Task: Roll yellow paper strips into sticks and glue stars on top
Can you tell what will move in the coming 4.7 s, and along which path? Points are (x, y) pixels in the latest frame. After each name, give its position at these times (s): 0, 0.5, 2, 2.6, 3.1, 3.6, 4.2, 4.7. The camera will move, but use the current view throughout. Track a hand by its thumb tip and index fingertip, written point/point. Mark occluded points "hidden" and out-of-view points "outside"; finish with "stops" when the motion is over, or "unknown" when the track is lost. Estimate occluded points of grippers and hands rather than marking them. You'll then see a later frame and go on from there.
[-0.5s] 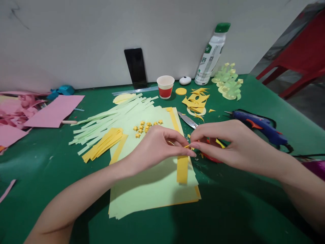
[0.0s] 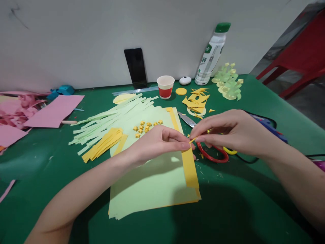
yellow paper strip: (188, 161) (185, 161) (192, 145) (195, 144) (185, 129) (182, 130) (185, 131) (190, 132)
left hand: (196, 147)/(194, 153) (195, 157)/(190, 152) (200, 155)/(196, 151) (198, 153)/(204, 151) (192, 135)/(188, 133) (192, 137)/(183, 137) (189, 133)/(183, 138) (187, 131)/(179, 143)
right hand: (192, 140)/(190, 143) (192, 144)/(197, 147) (194, 145)/(193, 142) (195, 136)/(193, 140) (185, 148)/(181, 149) (188, 140)/(191, 151) (190, 134)/(186, 140) (193, 135)/(186, 139)

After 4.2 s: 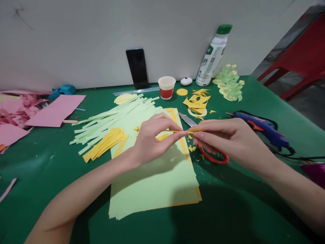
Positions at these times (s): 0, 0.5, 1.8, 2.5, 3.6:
yellow paper strip: (186, 132) (192, 133) (197, 131) (205, 129) (203, 126)
left hand: (190, 134)/(184, 139) (189, 132)/(181, 144) (186, 131)/(181, 144) (185, 130)/(180, 142) (180, 127)/(178, 133)
right hand: (192, 134)/(187, 141) (195, 136)/(187, 140) (217, 129)/(215, 139) (233, 132)/(217, 132) (227, 127)/(222, 130)

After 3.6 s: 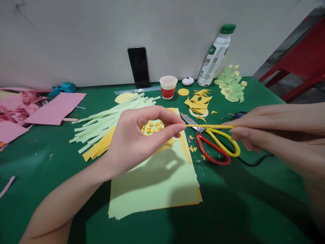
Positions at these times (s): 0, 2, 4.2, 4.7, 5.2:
yellow paper strip: (208, 126) (214, 138) (225, 142) (216, 137) (218, 120)
left hand: (184, 127)/(183, 132) (192, 127)/(182, 152) (197, 145)/(188, 156) (196, 130)/(181, 160) (177, 106)/(180, 137)
right hand: (232, 127)/(227, 130) (229, 139)/(221, 145) unknown

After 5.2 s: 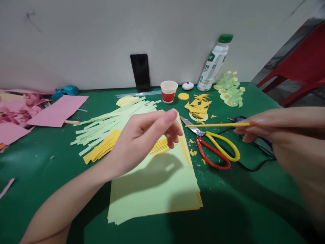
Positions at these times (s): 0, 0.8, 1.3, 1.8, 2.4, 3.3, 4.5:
yellow paper strip: (218, 125) (215, 129) (206, 133) (214, 133) (212, 128) (208, 128) (208, 137)
left hand: (178, 113)/(181, 142) (186, 134)/(186, 141) (191, 141)/(191, 137) (188, 130)/(184, 148) (189, 133)/(182, 138) (193, 136)/(186, 137) (192, 132)/(187, 151)
right hand: (261, 133)/(251, 115) (249, 129)/(247, 125) (236, 130)/(238, 126) unknown

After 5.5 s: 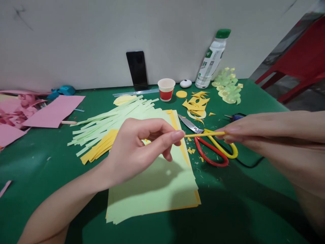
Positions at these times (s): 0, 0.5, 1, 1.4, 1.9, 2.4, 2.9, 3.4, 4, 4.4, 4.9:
yellow paper strip: (203, 135) (189, 154) (187, 165) (183, 165) (187, 165) (181, 168) (187, 167) (187, 168) (186, 168) (189, 165) (185, 166)
left hand: (183, 132)/(178, 150) (166, 148)/(163, 163) (186, 168)/(188, 179) (185, 168)/(186, 175) (183, 165)/(179, 174) (186, 171)/(191, 171) (187, 174)/(193, 174) (188, 174)/(191, 175) (188, 175)/(196, 177) (191, 171)/(192, 177) (195, 166)/(184, 184)
right hand: (241, 140)/(224, 132) (206, 150)/(203, 150) (193, 163)/(192, 169) (193, 163)/(193, 167) (198, 160)/(199, 169) (198, 163)/(197, 169) (190, 172)/(193, 170) (190, 169)/(191, 169) (194, 169)/(193, 167) (192, 168)/(191, 164) (193, 165)/(193, 165)

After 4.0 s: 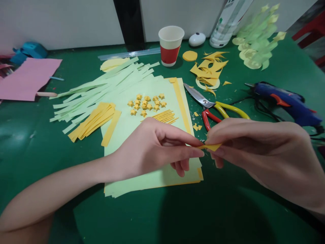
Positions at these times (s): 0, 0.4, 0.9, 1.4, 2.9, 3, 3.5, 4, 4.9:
yellow paper strip: (197, 148) (202, 144) (196, 145) (201, 134) (193, 145) (193, 143) (191, 140) (194, 139) (217, 128)
left hand: (199, 156)/(211, 159) (204, 151)/(206, 160) (213, 145)/(194, 169) (199, 142)/(201, 143) (209, 148)/(187, 158) (207, 146)/(181, 159) (193, 145)/(194, 148) (192, 147)/(195, 146) (187, 132)/(185, 152)
right hand: (209, 149)/(211, 148) (205, 147)/(205, 143) (207, 144)/(207, 144) (217, 130)/(217, 132) (208, 138)/(211, 143) (208, 137)/(211, 142) (201, 139)/(200, 144) (213, 132)/(218, 139) (246, 122)/(247, 131)

